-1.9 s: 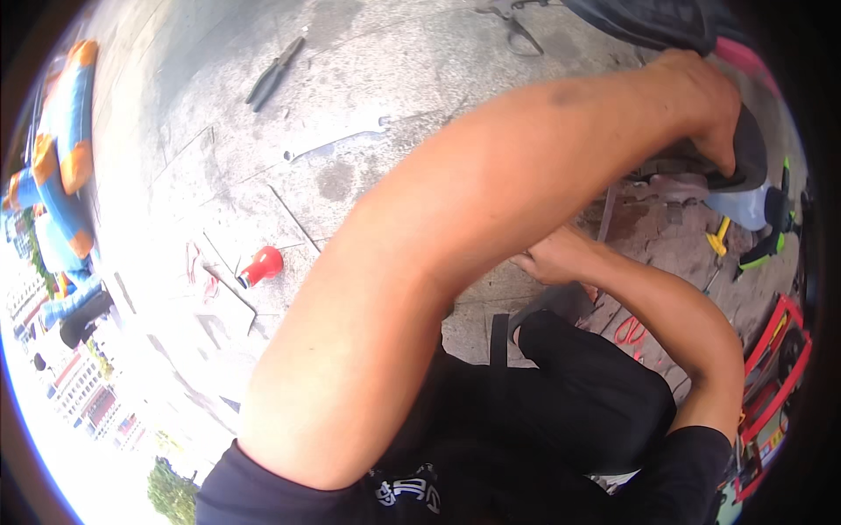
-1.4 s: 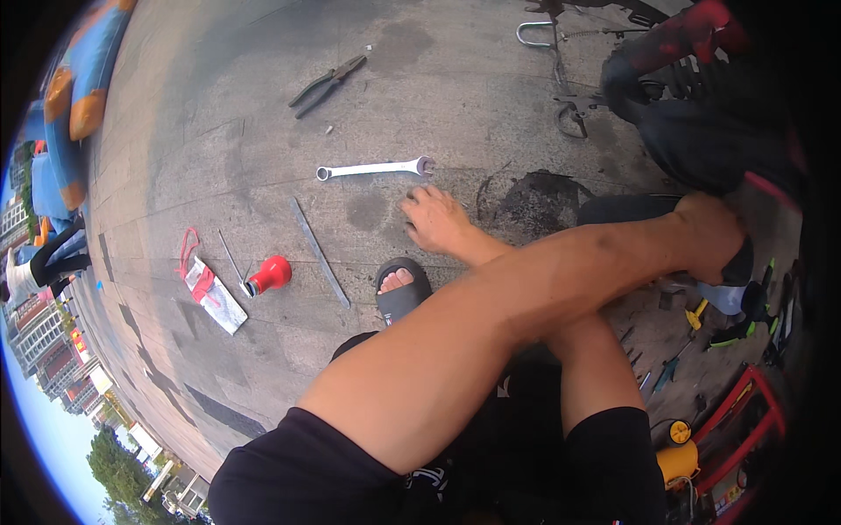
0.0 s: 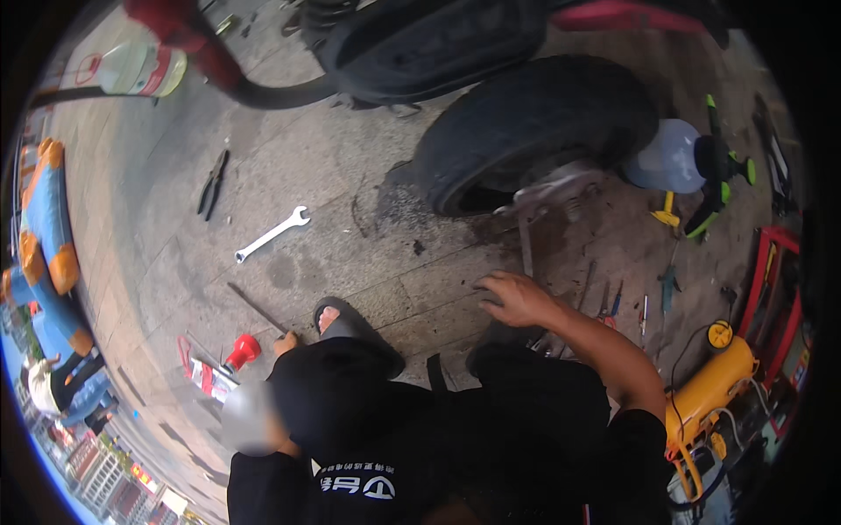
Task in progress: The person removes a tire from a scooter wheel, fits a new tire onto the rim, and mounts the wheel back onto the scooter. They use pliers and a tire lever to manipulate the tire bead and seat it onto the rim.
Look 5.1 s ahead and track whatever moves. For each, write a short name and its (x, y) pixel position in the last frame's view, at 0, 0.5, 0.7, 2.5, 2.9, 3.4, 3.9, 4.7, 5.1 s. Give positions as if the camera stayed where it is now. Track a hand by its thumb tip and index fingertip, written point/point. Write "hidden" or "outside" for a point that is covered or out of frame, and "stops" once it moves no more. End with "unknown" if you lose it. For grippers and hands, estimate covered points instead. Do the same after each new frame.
dark flat steel tire lever: (263, 312) (300, 281) (262, 322) (696, 340) (714, 348) (680, 293) (646, 285) (610, 280) (579, 254)
shiny chrome tire lever: hidden hidden hidden (781, 303) (783, 325) (726, 436) (597, 352) (613, 287) (613, 287)
left hand: (293, 331)/(290, 337) (250, 333)/(253, 330) (193, 362)/(202, 358) (683, 436)/(685, 424) (711, 438)/(698, 433) (538, 435)/(533, 404) (541, 356)/(541, 342) (548, 281)/(563, 263) (447, 170)/(404, 114)
right hand: (481, 306)/(477, 285) (468, 304)/(469, 283) (526, 327)/(529, 307) (778, 314)/(776, 319) (783, 326)/(782, 331) (709, 461)/(705, 459) (586, 376)/(576, 375) (587, 298)/(590, 284) (568, 291)/(564, 278)

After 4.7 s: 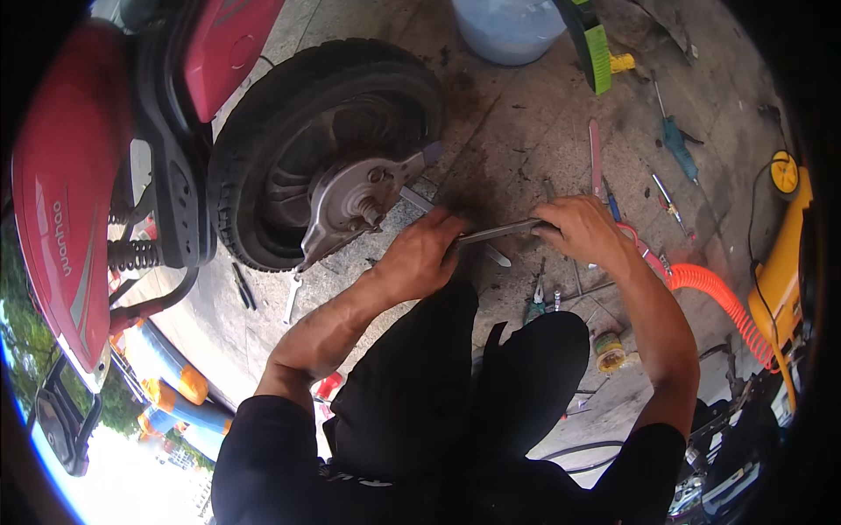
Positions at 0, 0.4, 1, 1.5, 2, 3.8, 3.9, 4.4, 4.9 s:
dark flat steel tire lever: (499, 231) (438, 230) (485, 170) (405, 253) (351, 234) (358, 284) (358, 280) (394, 217) (351, 202)
black rubber scooter tire: (289, 125) (289, 125) (262, 176) (254, 182) (255, 190) (255, 184) (252, 184) (258, 155) (257, 155)
metal wheel rim with silver brake hub: (352, 194) (352, 194) (352, 194) (352, 194) (352, 194) (352, 194) (352, 194) (352, 177) (355, 173)
left hand: (450, 256)/(461, 227) (257, 271)/(224, 254) (294, 246)/(258, 206) (296, 247)/(262, 205) (299, 252)/(255, 210) (299, 245)/(264, 209) stops
right hand: (542, 234)/(538, 215) (483, 253)/(474, 241) (501, 227)/(493, 177) (425, 262)/(414, 241) (356, 243)/(348, 228) (386, 334)/(384, 324) (410, 327)/(412, 319) (413, 261)/(404, 272) (349, 223)/(350, 245)

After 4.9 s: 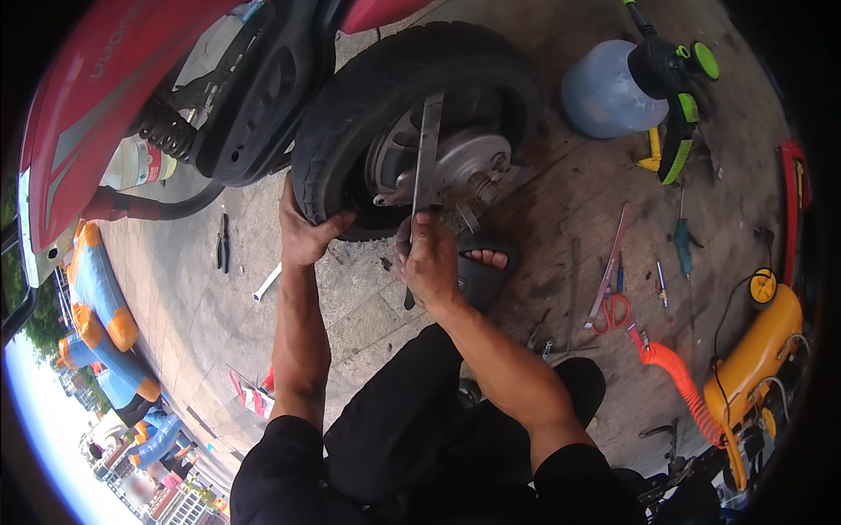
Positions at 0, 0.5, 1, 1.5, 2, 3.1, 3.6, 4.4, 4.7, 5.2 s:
dark flat steel tire lever: (423, 190) (409, 189) (411, 193) (425, 189) (391, 201) (454, 227) (553, 181) (436, 209) (386, 187) (384, 179)
right hand: (415, 210)/(401, 233) (414, 204)/(382, 235) (418, 207)/(388, 236) (423, 213)/(403, 242) (390, 213)/(366, 240) (478, 266)/(489, 272) (513, 190)/(516, 190) (438, 249)/(424, 264) (383, 203)/(360, 212) (382, 187)/(364, 214)

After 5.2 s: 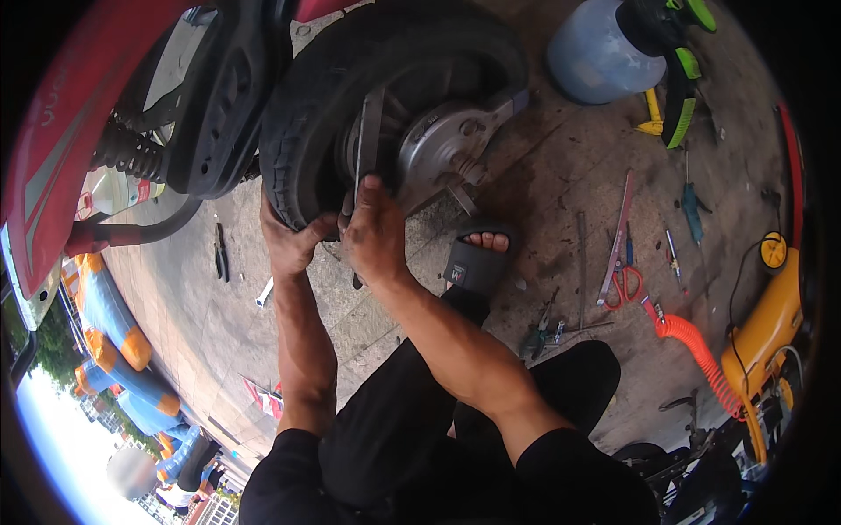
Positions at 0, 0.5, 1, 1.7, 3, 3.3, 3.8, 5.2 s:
dark flat steel tire lever: (365, 171) (427, 209) (452, 195) (436, 201) (455, 209) (464, 190) (445, 34) (196, 194)
shiny chrome tire lever: (616, 239) (616, 239) (616, 239) (616, 239) (616, 239) (616, 239) (616, 239) (601, 221)
black rubber scooter tire: (355, 76) (355, 76) (356, 88) (350, 90) (348, 104) (343, 98) (342, 83) (395, 48)
left hand: (333, 217)/(297, 166) (336, 215)/(298, 168) (341, 217)/(305, 172) (339, 215)/(303, 167) (342, 209)/(309, 161) (349, 207)/(313, 167) (334, 180)/(290, 132) (314, 93)/(291, 45)
right hand: (364, 179)/(349, 209) (434, 297)/(423, 268) (441, 255)/(453, 246) (451, 267)/(462, 231) (497, 304)/(502, 268) (568, 306)/(517, 189) (640, 227)/(573, 144) (603, 257)/(616, 252)

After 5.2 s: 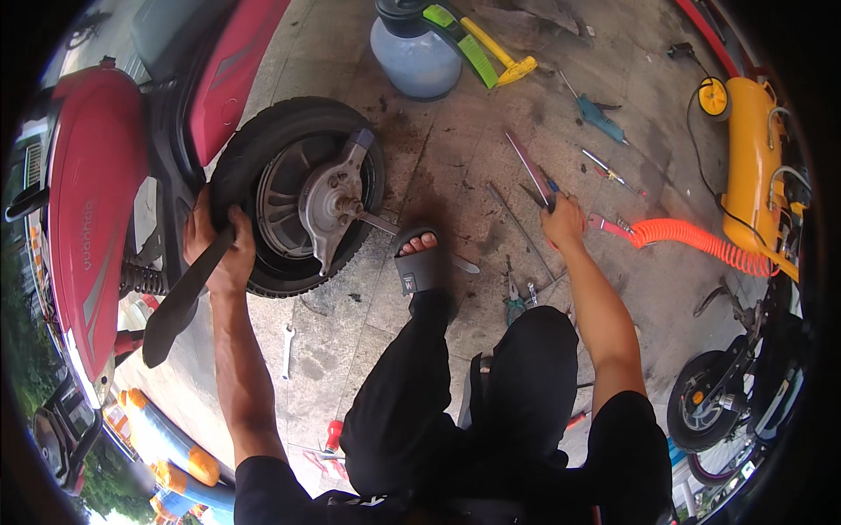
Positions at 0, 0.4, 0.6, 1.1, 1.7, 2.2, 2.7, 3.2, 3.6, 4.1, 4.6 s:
dark flat steel tire lever: (188, 291) (203, 297) (211, 292) (242, 280) (242, 314) (262, 316) (268, 276) (308, 301) (319, 318) (441, 268) (527, 215)
shiny chrome tire lever: (536, 180) (530, 214) (528, 200) (340, 228) (292, 223) (294, 210) (318, 243) (349, 220) (374, 127) (349, 94) (362, 85)
black rubber scooter tire: (263, 155) (254, 158) (254, 159) (252, 162) (252, 156) (251, 156) (249, 155) (246, 151) (240, 153) (226, 201) (226, 201)
left hand: (230, 207)/(205, 185) (234, 207)/(207, 185) (235, 205)/(208, 183) (238, 203)/(211, 183) (239, 208)/(210, 186) (238, 210)/(209, 186) (237, 207)/(211, 184) (248, 209)/(216, 184) (253, 212)/(217, 182) (372, 242)/(370, 212) (503, 246)/(501, 232)
right hand: (545, 209)/(556, 198) (554, 202)/(558, 200) (510, 174)/(511, 159) (349, 258)/(345, 277) (288, 242)/(277, 265) (285, 231)/(268, 255) (313, 284)/(312, 294) (338, 252)/(335, 264) (314, 146)/(328, 124) (322, 99)/(316, 95) (345, 86)/(323, 78)

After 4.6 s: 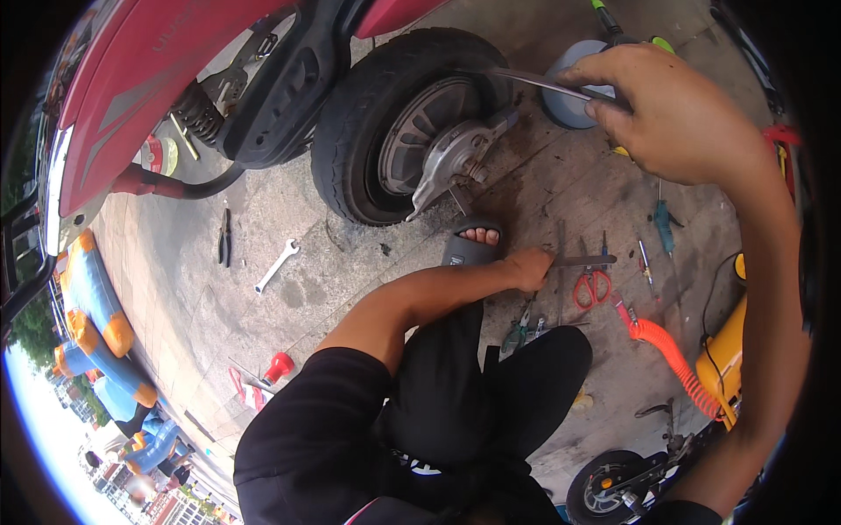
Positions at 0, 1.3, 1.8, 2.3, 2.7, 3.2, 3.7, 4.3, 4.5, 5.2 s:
shiny chrome tire lever: (565, 89) (563, 68) (556, 63) (546, 56) (561, 63) (571, 72) (574, 76) (558, 60) (566, 53) (466, 26)
black rubber scooter tire: (374, 94) (364, 124) (359, 134) (362, 126) (373, 110) (384, 88) (395, 76) (389, 73) (401, 70) (409, 72)
left hand: (543, 277)/(546, 265) (384, 218)/(358, 181) (385, 213)/(357, 176) (372, 201)/(352, 162) (371, 202)/(348, 162) (358, 204)/(340, 162) (342, 159)/(328, 133) (343, 174)/(321, 148) (348, 176)/(330, 146) (446, 65)/(425, 42)
right hand: (605, 103)/(582, 74) (654, 102)/(625, 69) unknown

